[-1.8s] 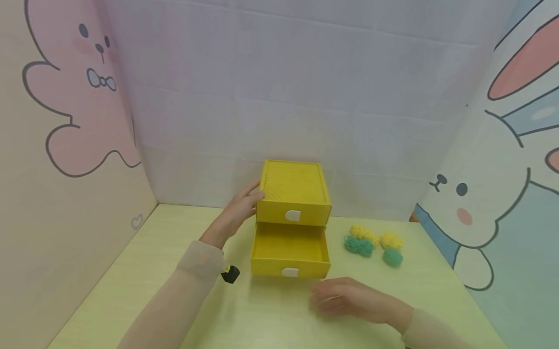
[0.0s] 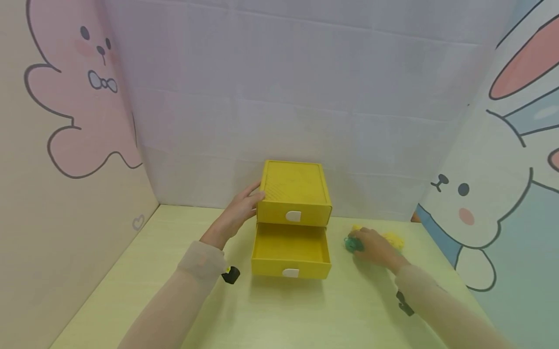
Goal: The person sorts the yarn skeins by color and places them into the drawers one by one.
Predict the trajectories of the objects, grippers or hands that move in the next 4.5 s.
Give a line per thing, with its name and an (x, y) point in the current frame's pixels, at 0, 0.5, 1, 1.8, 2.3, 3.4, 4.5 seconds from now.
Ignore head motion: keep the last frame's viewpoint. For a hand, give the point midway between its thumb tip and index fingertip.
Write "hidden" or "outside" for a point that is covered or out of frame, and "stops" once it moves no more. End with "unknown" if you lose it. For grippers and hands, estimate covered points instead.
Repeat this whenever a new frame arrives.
green oblong yarn skein: (355, 244) (355, 251) (353, 251) (337, 236) (302, 240) (273, 246) (274, 251)
right hand: (351, 245) (351, 251) (347, 251) (330, 237) (294, 241) (264, 248) (284, 245)

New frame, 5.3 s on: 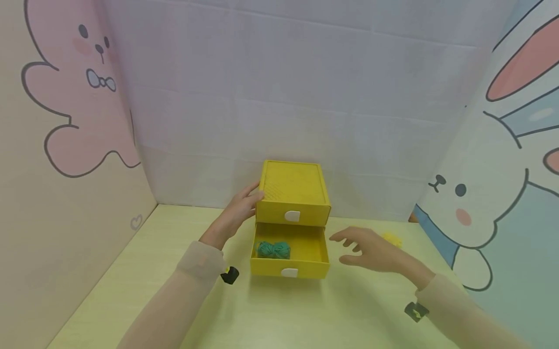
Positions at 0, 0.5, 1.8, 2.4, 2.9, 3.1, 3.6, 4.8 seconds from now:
small green yarn ball: hidden hidden (391, 257) (379, 255) (357, 246) (346, 243) (317, 239) (301, 249)
right hand: (334, 250) (361, 254) (386, 258) (373, 256) (352, 247) (340, 245) (312, 241) (296, 251)

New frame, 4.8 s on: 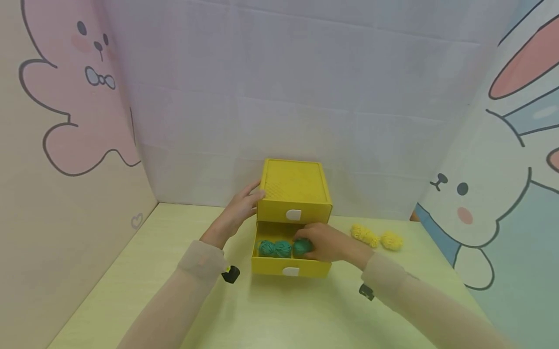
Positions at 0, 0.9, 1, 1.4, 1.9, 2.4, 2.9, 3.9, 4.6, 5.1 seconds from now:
yellow drawer with white handle: (291, 260) (291, 260) (291, 260) (291, 260) (291, 260) (291, 260) (291, 260) (292, 260) (292, 244) (291, 237)
right hand: (296, 250) (318, 236) (322, 236) (333, 235) (339, 253) (324, 284) (302, 286) (288, 271) (288, 253) (288, 242)

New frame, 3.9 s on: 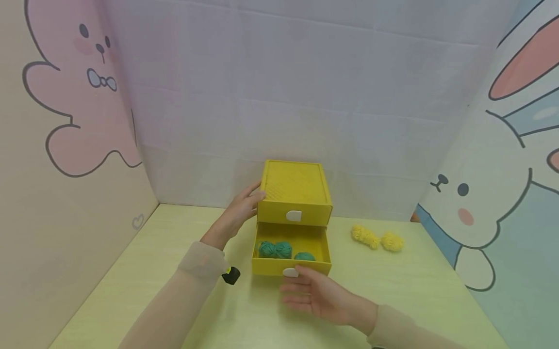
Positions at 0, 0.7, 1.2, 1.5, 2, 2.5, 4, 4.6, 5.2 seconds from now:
yellow drawer with white handle: (292, 261) (292, 245) (292, 238) (291, 235) stops
right hand: (288, 271) (288, 254) (288, 243) (289, 239) (288, 237) (288, 237) (293, 255) (289, 254) (286, 254)

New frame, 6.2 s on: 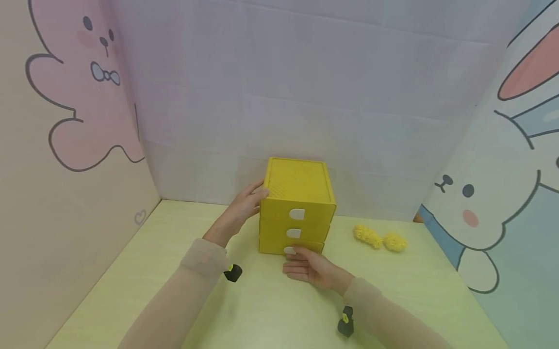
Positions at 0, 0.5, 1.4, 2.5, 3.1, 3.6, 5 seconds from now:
yellow drawer with white handle: (291, 248) (291, 252) (291, 264) (292, 272) stops
right hand: (289, 252) (289, 260) (289, 277) (287, 292) (305, 300) (344, 289) (359, 235)

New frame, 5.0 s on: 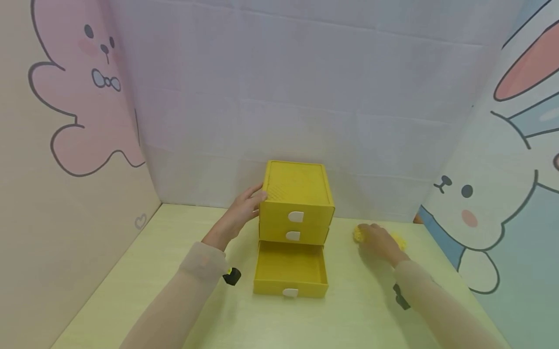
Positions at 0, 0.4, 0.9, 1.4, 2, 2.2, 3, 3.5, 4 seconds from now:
yellow oblong yarn skein: (362, 236) (357, 239) (351, 247) (335, 253) (297, 259) (287, 261) (275, 264) (277, 267) (280, 267)
right hand: (359, 236) (353, 240) (346, 246) (330, 252) (292, 260) (283, 261) (269, 265) (274, 265) (315, 251)

